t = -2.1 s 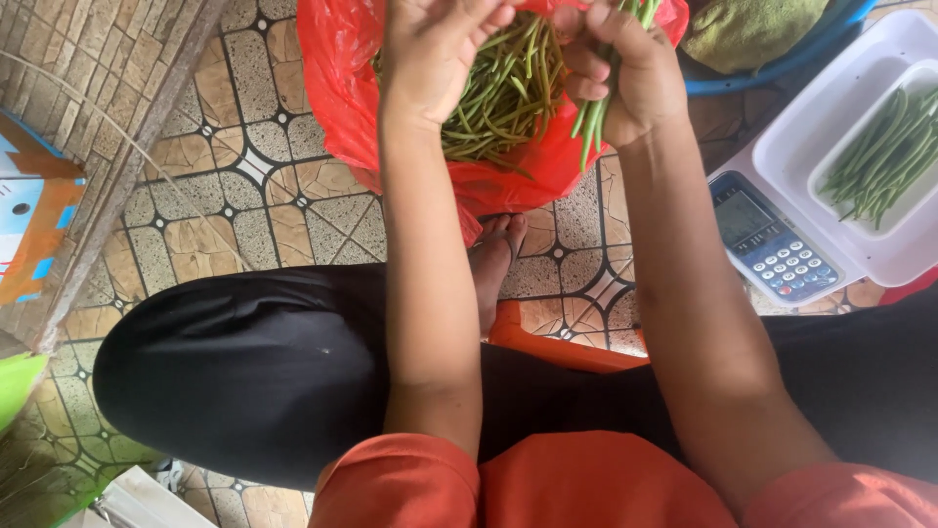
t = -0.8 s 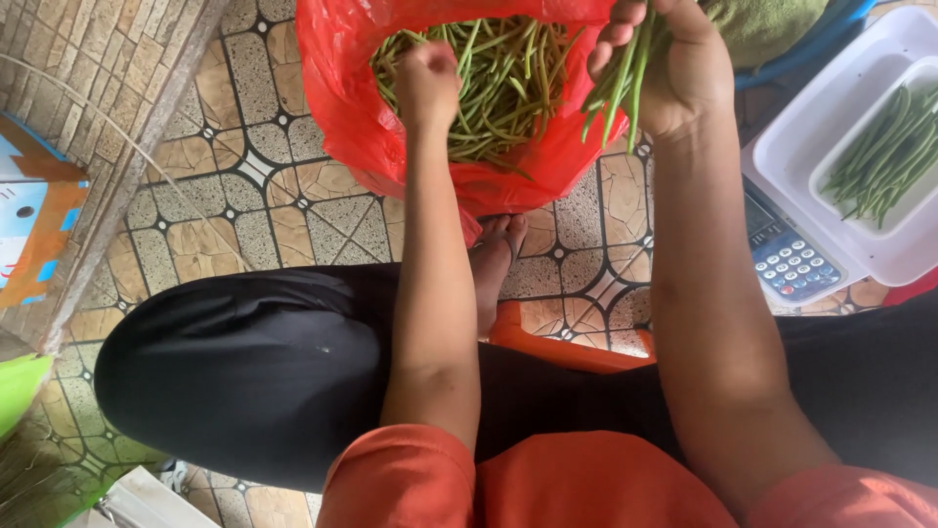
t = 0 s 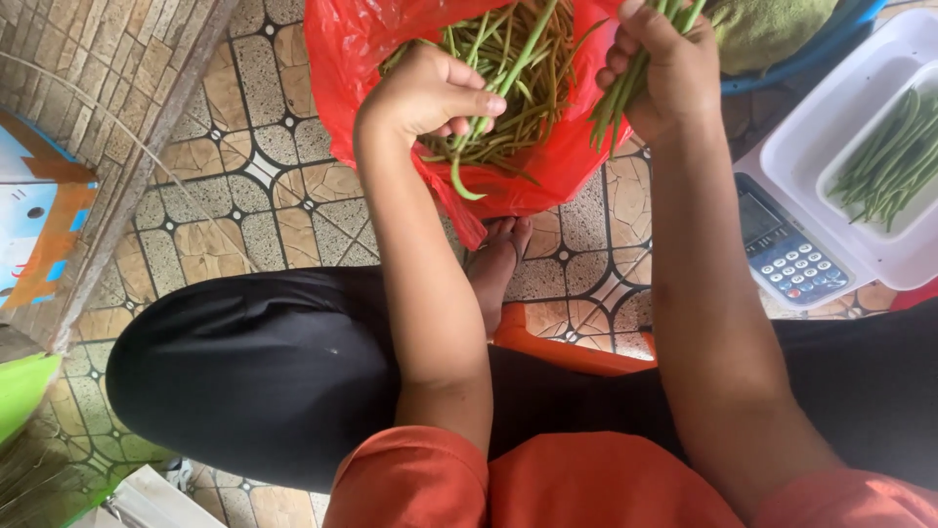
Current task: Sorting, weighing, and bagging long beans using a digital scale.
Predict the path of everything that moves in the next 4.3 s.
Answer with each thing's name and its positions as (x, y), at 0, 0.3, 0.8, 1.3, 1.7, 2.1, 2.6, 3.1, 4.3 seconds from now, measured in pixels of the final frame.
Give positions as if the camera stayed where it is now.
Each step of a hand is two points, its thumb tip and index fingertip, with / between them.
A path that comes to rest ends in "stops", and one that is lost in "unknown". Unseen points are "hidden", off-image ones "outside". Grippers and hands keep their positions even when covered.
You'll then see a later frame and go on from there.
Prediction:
large bunch of long beans: (639, 62) (620, 43) (774, 90) (904, 178) outside outside outside outside outside
curved long bean: (491, 106) (498, 118) (636, 40) (905, 144) outside outside outside outside (755, 9)
left hand: (506, 105)/(495, 110) (534, 91)/(517, 114) (648, 26)/(668, 33) (842, 142)/(832, 154) (903, 105)/(927, 85) outside outside outside outside
right hand: (628, 16)/(627, 20) (563, 79)/(565, 49) (788, 18)/(786, 39) outside/(887, 134) outside outside outside outside outside

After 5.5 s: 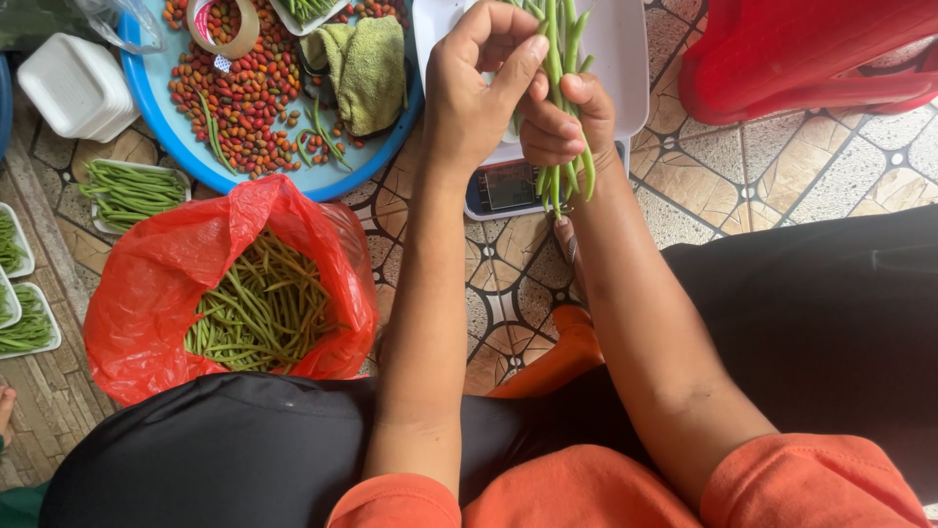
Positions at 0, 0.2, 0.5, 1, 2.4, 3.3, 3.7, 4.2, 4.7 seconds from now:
large bunch of long beans: (558, 103) (555, 102) (551, 101) (550, 90) (616, 61) (554, 64) (548, 60) (540, 62) (538, 67)
left hand: (544, 39)/(537, 43) (540, 37)/(531, 42) (524, 28)/(516, 34) (525, 49)/(521, 48) (528, 31)/(514, 56) (549, 51)/(535, 77) (562, 76)/(536, 83) (541, 50)/(538, 63) (501, 91)/(502, 101)
right hand: (565, 81)/(540, 93) (559, 85)/(541, 87) (546, 99)/(513, 95) (534, 97)/(514, 102) (597, 64)/(603, 83) (571, 66)/(572, 60) (573, 65)/(569, 68) (545, 74)/(548, 78) (579, 59)/(571, 55)

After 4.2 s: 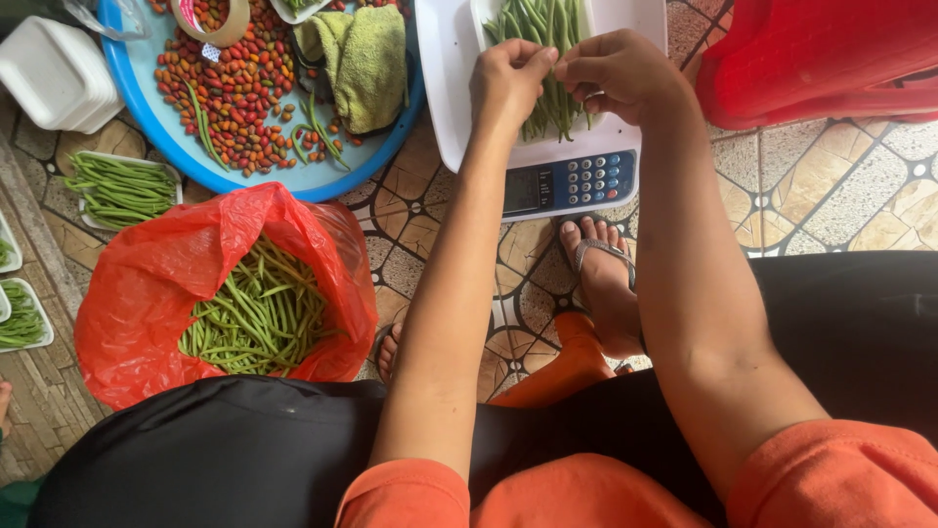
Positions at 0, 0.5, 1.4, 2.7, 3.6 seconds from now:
red plastic bag of beans: (224, 296) (224, 296) (224, 296) (220, 340) (252, 332)
left hand: (553, 51)/(550, 64) (508, 90)/(509, 101) (557, 101)/(554, 102) (214, 290)/(222, 284) (283, 294)/(267, 303)
right hand: (557, 75)/(559, 80) (593, 57)/(584, 52) (578, 65)/(574, 62) (268, 235)/(254, 252) (292, 244)/(275, 249)

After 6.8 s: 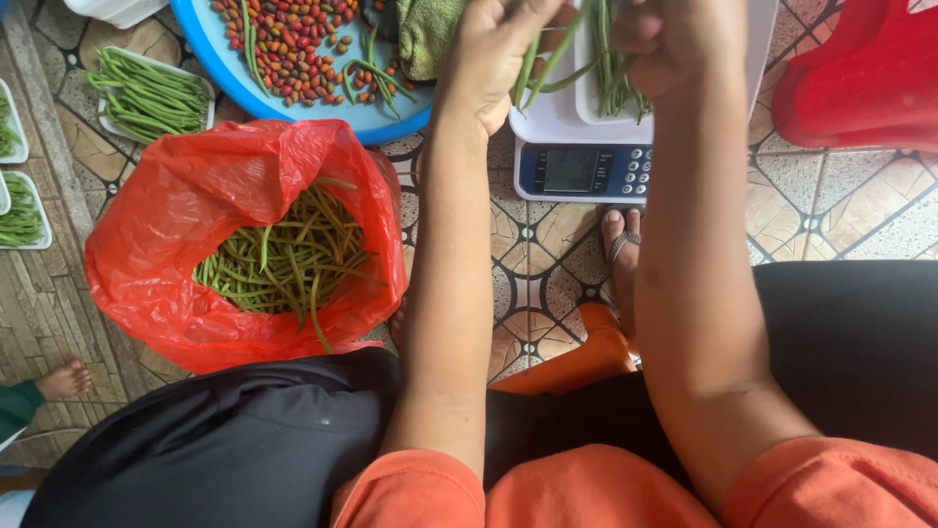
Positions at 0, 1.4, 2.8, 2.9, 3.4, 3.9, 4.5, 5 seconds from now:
handful of long beans: (572, 44) (606, 61) (623, 49) (622, 44) (604, 44) (586, 47) (556, 55) (552, 52)
few thin long beans: hidden (387, 28) (451, 72) (459, 69) (453, 70) (417, 62) (368, 62) (368, 62)
left hand: outside outside (436, 91)/(442, 69) (442, 105)/(449, 84) (440, 87)/(437, 64) (417, 71)/(420, 75) (484, 48)/(484, 19) (547, 51)/(546, 51)

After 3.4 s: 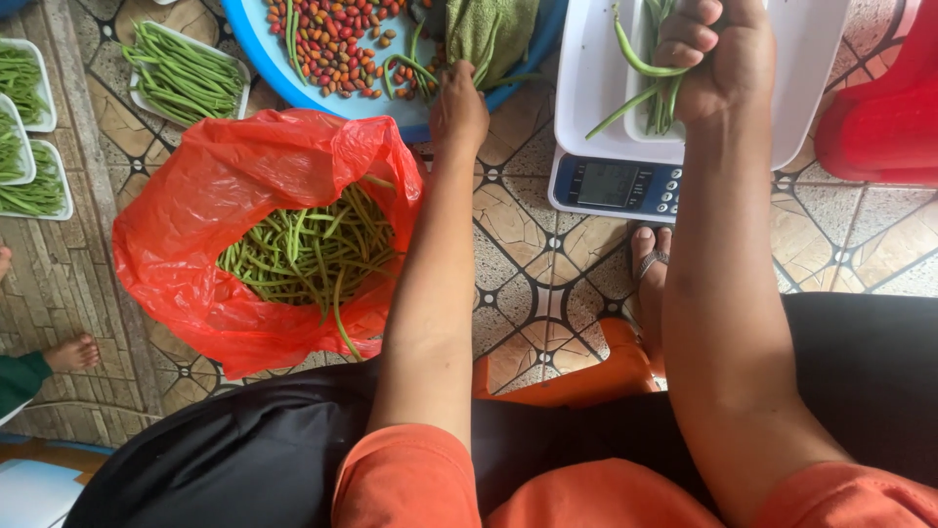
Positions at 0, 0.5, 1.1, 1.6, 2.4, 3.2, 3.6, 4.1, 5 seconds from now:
handful of long beans: (663, 66) (647, 67) (620, 72) (616, 67) (693, 65) (688, 56) stops
few thin long beans: (491, 73) (456, 63) (406, 59) stops
left hand: (476, 90)/(475, 66) (456, 73)/(458, 77) (538, 59)/(539, 29) (606, 69)/(604, 69) (612, 38)/(623, 49) (645, 43)/(648, 44) (668, 30)/(665, 38) (623, 39)/(622, 60) (624, 52)/(637, 47)
right hand: outside outside outside outside (704, 47)/(721, 41) (751, 59)/(748, 46) (784, 7)/outside outside (769, 2)/(770, 26)

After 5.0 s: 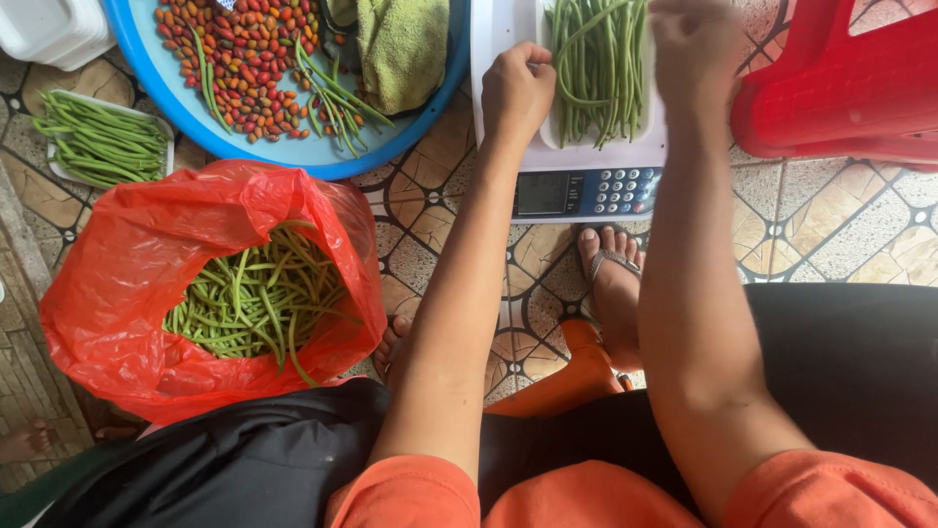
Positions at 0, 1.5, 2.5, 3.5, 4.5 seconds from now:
red plastic bag of beans: (213, 290) (264, 279) (215, 317) stops
small bunch of long beans: hidden (268, 305) (351, 185) (341, 201) (330, 217)
left hand: (539, 72)/(551, 65) (266, 329)/(259, 309) (323, 209)/(335, 198) (331, 253)/(265, 264) (251, 278)/(244, 258)
right hand: (662, 13)/(665, 36) (340, 297)/(338, 289) (348, 132)/(330, 166) (321, 180)/(306, 175) (293, 193)/(282, 194)

